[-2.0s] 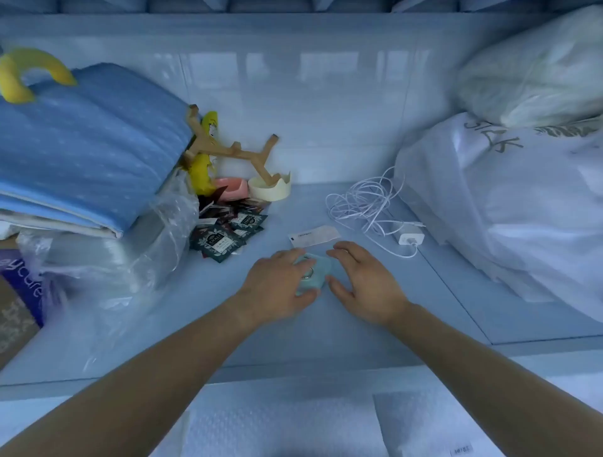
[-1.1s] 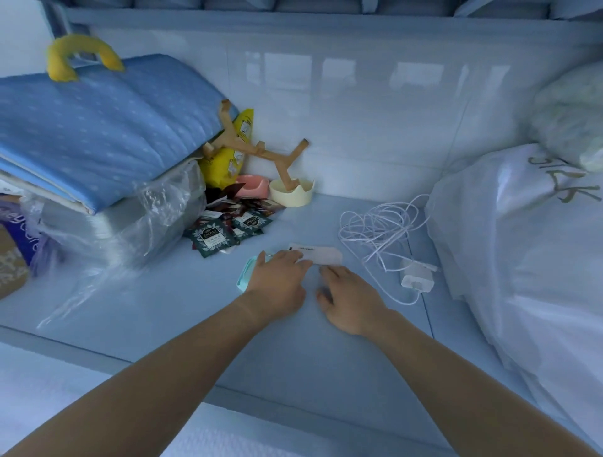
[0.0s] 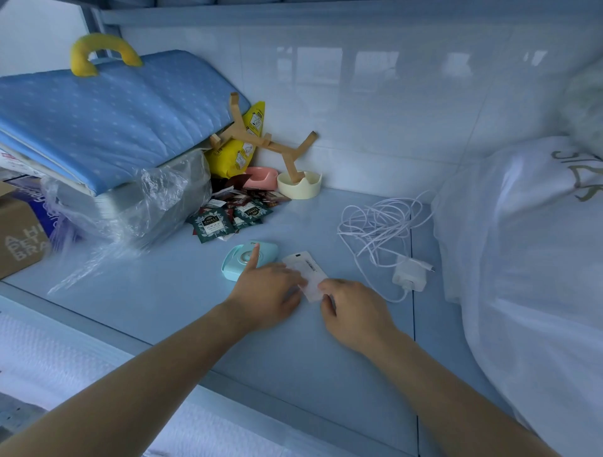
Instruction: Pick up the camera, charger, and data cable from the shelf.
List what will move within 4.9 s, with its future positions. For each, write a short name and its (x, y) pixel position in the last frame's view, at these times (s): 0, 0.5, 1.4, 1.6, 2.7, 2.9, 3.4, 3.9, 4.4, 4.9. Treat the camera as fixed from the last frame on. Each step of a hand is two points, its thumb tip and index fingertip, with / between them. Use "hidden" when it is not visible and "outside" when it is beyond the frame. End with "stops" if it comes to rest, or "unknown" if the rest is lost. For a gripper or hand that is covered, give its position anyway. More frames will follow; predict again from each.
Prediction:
flat white rectangular device: (307, 275) (296, 271) (272, 262) stops
white charger with tangled cable: (383, 235) (383, 235) (382, 231) (381, 233) (365, 243) (367, 245) (373, 252) (366, 255) (361, 260) (366, 261)
left hand: (299, 287)/(308, 279) (333, 270)/(338, 257) (345, 272)/(352, 256) (338, 279)/(345, 260) (306, 270)/(312, 245) (317, 254)/(316, 235) (338, 253)/(346, 225) (335, 263)/(338, 244) (326, 284)/(340, 250) (331, 313)/(351, 254)
right hand: (326, 294)/(324, 291) (353, 279)/(358, 255) (368, 284)/(365, 250) (361, 284)/(364, 251) (309, 288)/(319, 251) (315, 284)/(341, 241) (332, 265)/(363, 232) (334, 276)/(344, 237) (318, 298)/(350, 239) (328, 301)/(340, 257)

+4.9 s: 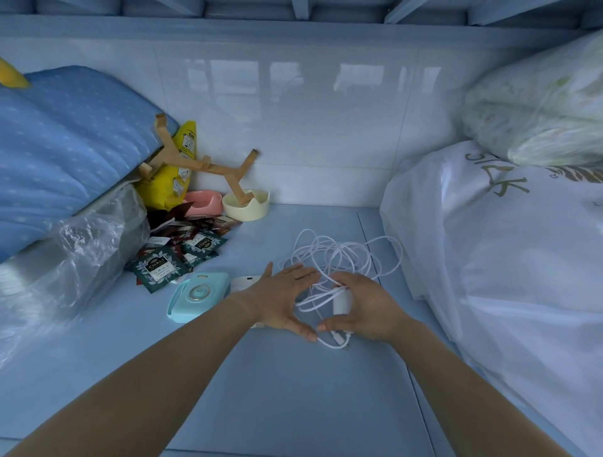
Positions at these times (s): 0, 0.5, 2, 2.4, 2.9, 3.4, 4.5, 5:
small mint-green camera: (199, 296) (199, 296) (199, 296) (199, 296) (199, 296) (206, 285) (90, 394) hidden
flat white rectangular device: (246, 291) (246, 291) hidden hidden hidden hidden (112, 447) hidden
white charger with tangled cable: (334, 275) (329, 275) (295, 269) (297, 271) (300, 272) (290, 274) (185, 358) hidden
left hand: (315, 339)/(321, 272) (319, 320)/(315, 278) (211, 282)/(220, 273) (234, 286)/(252, 264) (253, 300)/(258, 275) (223, 304)/(230, 279) outside/(107, 423) unknown
right hand: (314, 329)/(314, 280) (317, 332)/(319, 263) (288, 305)/(281, 293) (289, 309)/(280, 290) (272, 318)/(268, 292) (263, 311)/(256, 292) (161, 434)/(134, 424) unknown

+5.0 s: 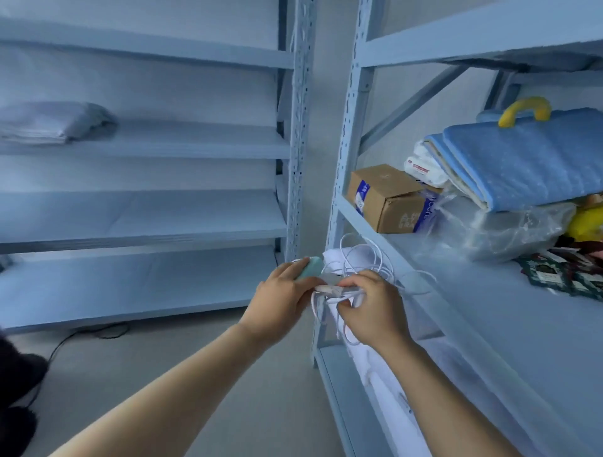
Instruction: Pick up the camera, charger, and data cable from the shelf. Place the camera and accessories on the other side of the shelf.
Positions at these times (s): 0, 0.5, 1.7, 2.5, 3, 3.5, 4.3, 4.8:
small mint-green camera: (309, 269) outside hidden hidden hidden hidden hidden hidden
flat white rectangular device: (328, 286) (19, 288) outside hidden hidden hidden hidden hidden
white charger with tangled cable: (360, 275) (45, 267) outside hidden hidden hidden hidden hidden
left hand: (314, 285)/(324, 279) outside/(17, 280) unknown
right hand: (339, 302)/(337, 290) (36, 297)/(29, 288) outside unknown

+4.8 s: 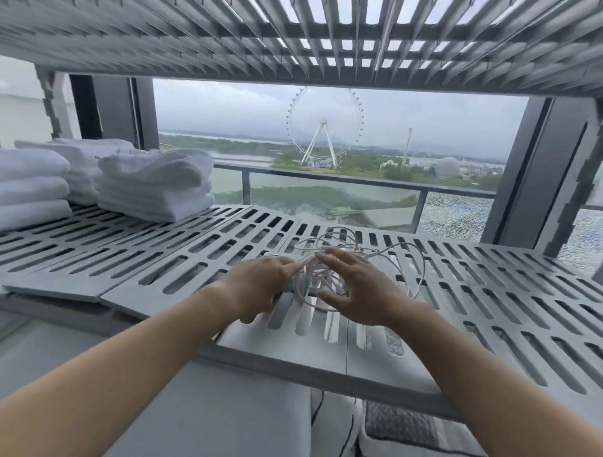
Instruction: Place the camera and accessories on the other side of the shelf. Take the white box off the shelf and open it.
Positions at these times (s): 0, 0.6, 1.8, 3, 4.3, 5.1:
small mint-green camera: (271, 266) (284, 264) stops
white charger with tangled cable: (339, 266) (347, 270) (247, 266) stops
left hand: (272, 282)/(311, 256) (280, 275)/(294, 248) (58, 257)/(79, 240) outside outside outside
right hand: (315, 290)/(314, 246) (313, 279)/(311, 246) (67, 261)/(75, 240) outside outside outside

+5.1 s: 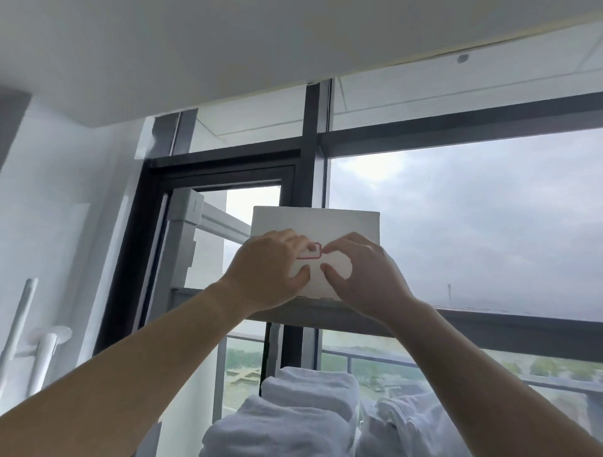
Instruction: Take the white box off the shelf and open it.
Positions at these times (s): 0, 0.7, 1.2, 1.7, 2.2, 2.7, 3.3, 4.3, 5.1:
white box with red-bordered label: (316, 252) (314, 253) (310, 246) (297, 266) (365, 311) outside hidden hidden hidden
left hand: (313, 268)/(314, 247) (306, 241)/(305, 212) (302, 235)/(297, 195) (274, 253)/(264, 181) (359, 346)/(340, 264) unknown
right hand: (320, 263)/(320, 251) (318, 237)/(326, 213) (314, 226)/(325, 193) (295, 246)/(303, 187) (396, 367)/(430, 285) unknown

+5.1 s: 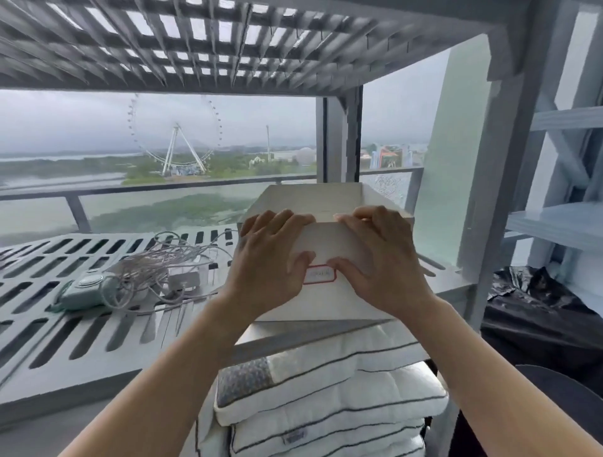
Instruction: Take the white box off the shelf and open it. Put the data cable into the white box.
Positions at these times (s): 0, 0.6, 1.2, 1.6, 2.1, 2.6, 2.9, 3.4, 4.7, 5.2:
flat white rectangular device: hidden hidden hidden hidden hidden hidden hidden (137, 264) (125, 259) (116, 249)
white box with red-bordered label: (325, 253) (324, 238) (320, 229) (331, 231) stops
left hand: (310, 250)/(306, 220) (338, 223)/(326, 206) (337, 218)/(325, 197) (324, 228)/(310, 192) (225, 247)/(212, 227) (131, 234)/(130, 218) (131, 257)/(139, 258) (128, 268)/(140, 267) (104, 255)/(125, 255) (100, 247)/(109, 242)
right hand: (333, 257)/(343, 219) (350, 229)/(355, 200) (358, 209)/(355, 197) (333, 217)/(329, 198) (230, 240)/(226, 221) (138, 227)/(138, 212) (142, 269)/(144, 256) (150, 264)/(149, 261) (138, 259)/(137, 254) (144, 260)/(139, 247)

